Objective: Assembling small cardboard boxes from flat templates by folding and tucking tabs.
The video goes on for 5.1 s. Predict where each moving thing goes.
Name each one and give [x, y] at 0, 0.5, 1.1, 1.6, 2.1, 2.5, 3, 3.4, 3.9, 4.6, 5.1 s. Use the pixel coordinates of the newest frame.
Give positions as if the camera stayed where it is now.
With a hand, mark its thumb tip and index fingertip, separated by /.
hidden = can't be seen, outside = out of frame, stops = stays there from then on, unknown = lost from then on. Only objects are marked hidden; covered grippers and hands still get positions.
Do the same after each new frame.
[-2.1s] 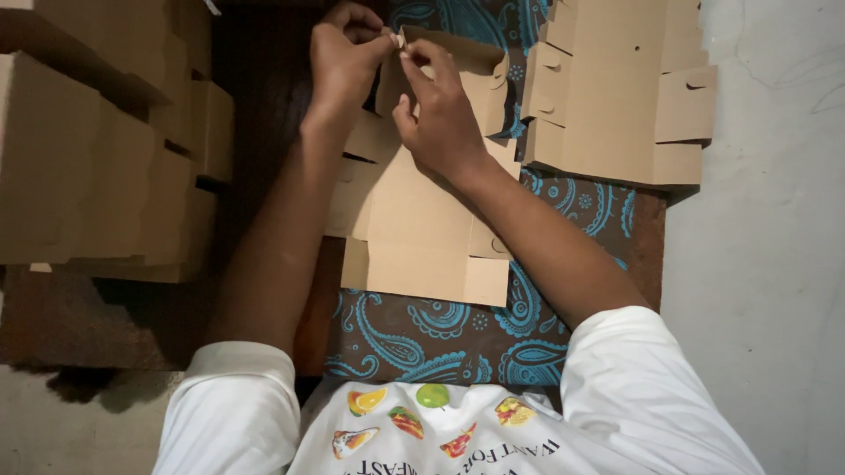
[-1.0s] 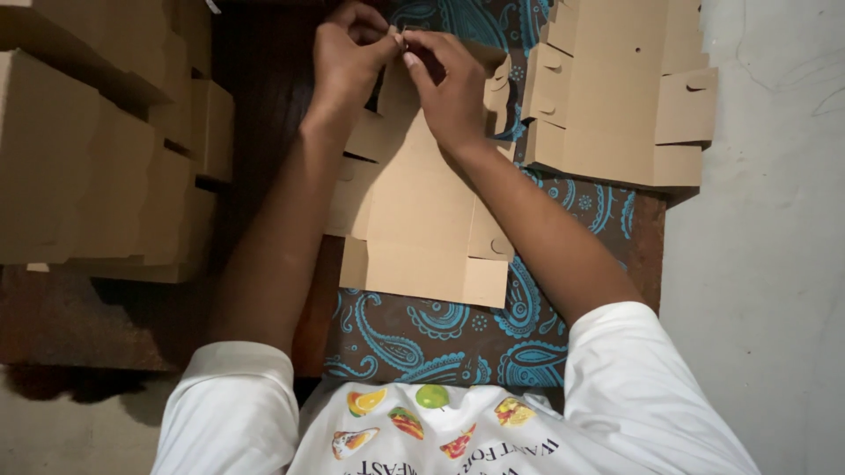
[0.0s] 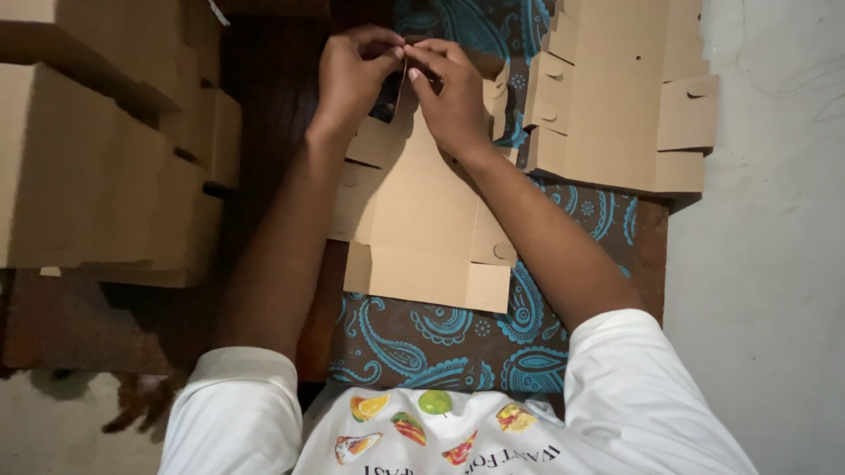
brown cardboard box template with scalloped lid: [425, 182] [425, 181] [426, 184] [424, 182] [436, 172] [433, 165] [428, 133] [427, 134] [424, 141] [427, 135] [424, 134]
left hand: [403, 49]/[405, 43] [402, 47]/[406, 42] [404, 50]/[406, 44] [397, 51]/[405, 42] [392, 99]/[373, 67] [480, 302]/[499, 222] [487, 248]/[475, 188] [462, 200]/[474, 146] [475, 209]/[497, 161] [477, 194]/[486, 166] [470, 205]/[472, 189]
right hand: [413, 67]/[406, 42] [409, 72]/[404, 44] [410, 77]/[410, 38] [416, 92]/[407, 51] [465, 36]/[467, 15] [512, 116]/[517, 85] [512, 109]/[498, 93] [494, 155]/[491, 131] [496, 168]/[489, 149] [511, 161]/[518, 135] [496, 118]/[501, 94]

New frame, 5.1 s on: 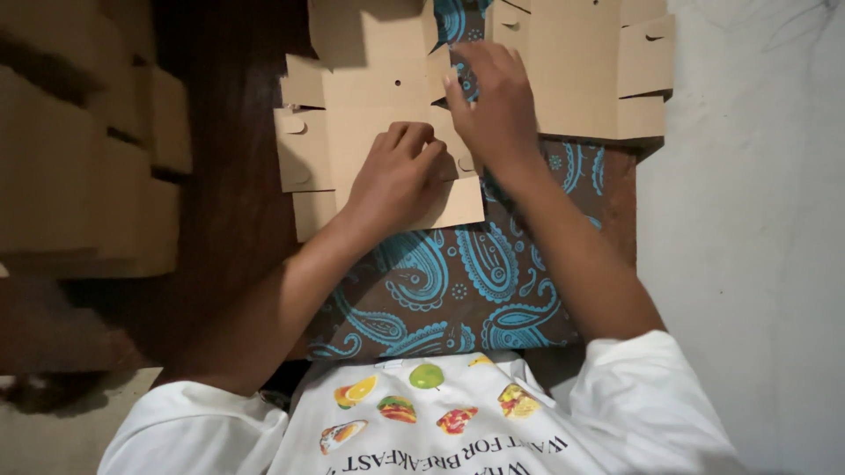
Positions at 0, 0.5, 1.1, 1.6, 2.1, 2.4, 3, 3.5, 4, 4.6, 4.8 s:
left hand: [435, 172]/[435, 154] [431, 153]/[421, 136] [455, 173]/[447, 111] [439, 170]/[444, 112] [437, 172]/[447, 111] [442, 171]/[450, 111] [437, 176]/[452, 112] [439, 173]/[441, 115] [439, 173]/[443, 114] [444, 170]/[449, 110] [448, 175]/[447, 104]
right hand: [452, 77]/[454, 51] [443, 81]/[446, 91] [448, 139]/[458, 115] [464, 111]/[474, 86] [454, 101]/[468, 83] [450, 100]/[467, 87] [457, 105]/[465, 89] [452, 105]/[462, 102] [449, 103]/[457, 98] [446, 101]/[452, 101] [446, 103]/[449, 106]

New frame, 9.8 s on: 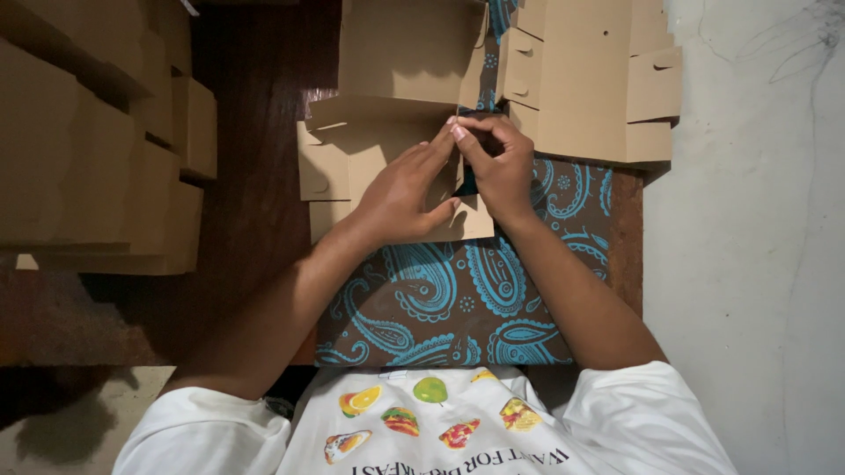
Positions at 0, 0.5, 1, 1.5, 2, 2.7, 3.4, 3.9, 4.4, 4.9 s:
brown cardboard box template with scalloped lid: [399, 115] [415, 114] [425, 122] [434, 123] stops
left hand: [458, 204]/[460, 128] [433, 171]/[429, 172] [349, 120]/[338, 86] [345, 120]/[354, 103] [340, 114]/[338, 105] [375, 120]/[369, 96] [371, 125]/[362, 94] [363, 116]/[358, 94] [370, 119]/[365, 111] [377, 119]/[369, 108]
right hand: [455, 127]/[458, 120] [483, 120]/[486, 120] [499, 110]/[501, 94] [381, 146]/[367, 100] [377, 151]/[383, 111] [382, 142]/[379, 116] [380, 134]/[386, 122] [385, 127]/[381, 110] [373, 130]/[370, 111] [375, 132]/[374, 126]

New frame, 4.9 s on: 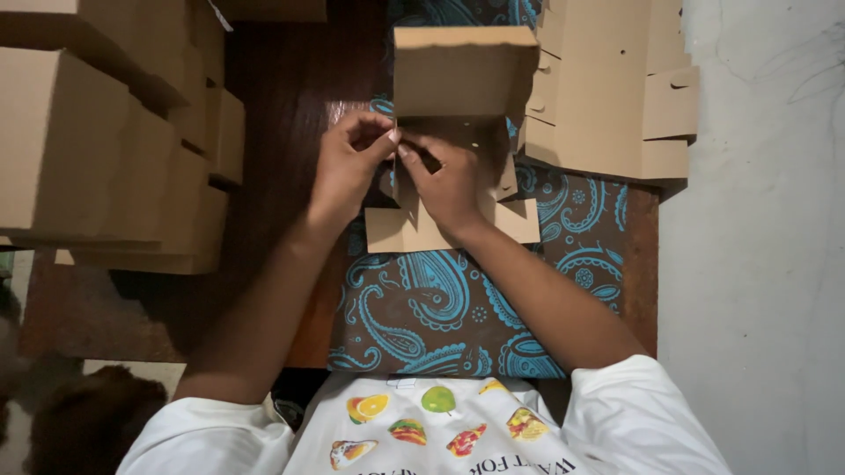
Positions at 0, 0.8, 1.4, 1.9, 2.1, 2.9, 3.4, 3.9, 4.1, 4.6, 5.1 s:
brown cardboard box template with scalloped lid: [459, 136] [449, 136] [455, 140] [455, 139] [460, 136] [451, 143] [436, 140] [433, 147] [435, 146] [449, 171] [484, 120]
left hand: [399, 131]/[391, 121] [393, 133]/[383, 126] [516, 251]/[489, 242] [510, 238]/[502, 229] [506, 230]/[496, 235] [506, 179]/[491, 178] [500, 179]/[487, 170] [499, 196]/[491, 170] [502, 197]/[494, 171] [501, 206]/[505, 178] [490, 219]/[480, 217]
right hand: [397, 144]/[397, 138] [405, 160]/[402, 152] [547, 134]/[535, 125] [517, 174]/[519, 149] [518, 172]/[520, 147] [493, 184]/[506, 148] [486, 182]/[504, 166] [507, 188]/[506, 169] [499, 188]/[497, 173] [504, 188]/[507, 193] [511, 186]/[524, 206]

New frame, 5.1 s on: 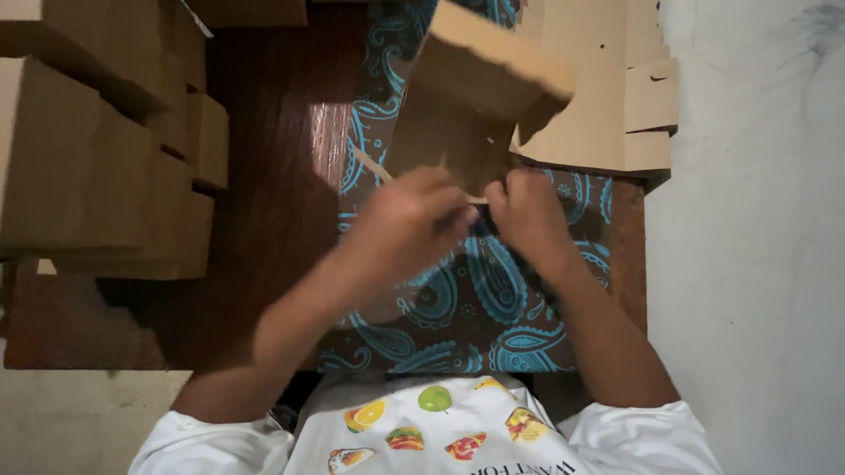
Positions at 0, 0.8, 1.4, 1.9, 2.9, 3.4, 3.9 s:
brown cardboard box template with scalloped lid: [465, 119] [436, 125] [425, 124] [441, 127] [463, 127] [461, 126] [468, 131]
left hand: [471, 215]/[460, 214] [381, 165]/[377, 168] [362, 157]/[354, 157] [383, 162]/[375, 150] [403, 167]/[394, 157] [407, 162]/[392, 155] [404, 165]/[403, 158]
right hand: [494, 184]/[509, 203] [462, 162]/[476, 167] [398, 214]/[395, 207] [402, 181]/[413, 169] [395, 175]/[416, 160] [395, 159]/[410, 154] [401, 175]/[418, 158]

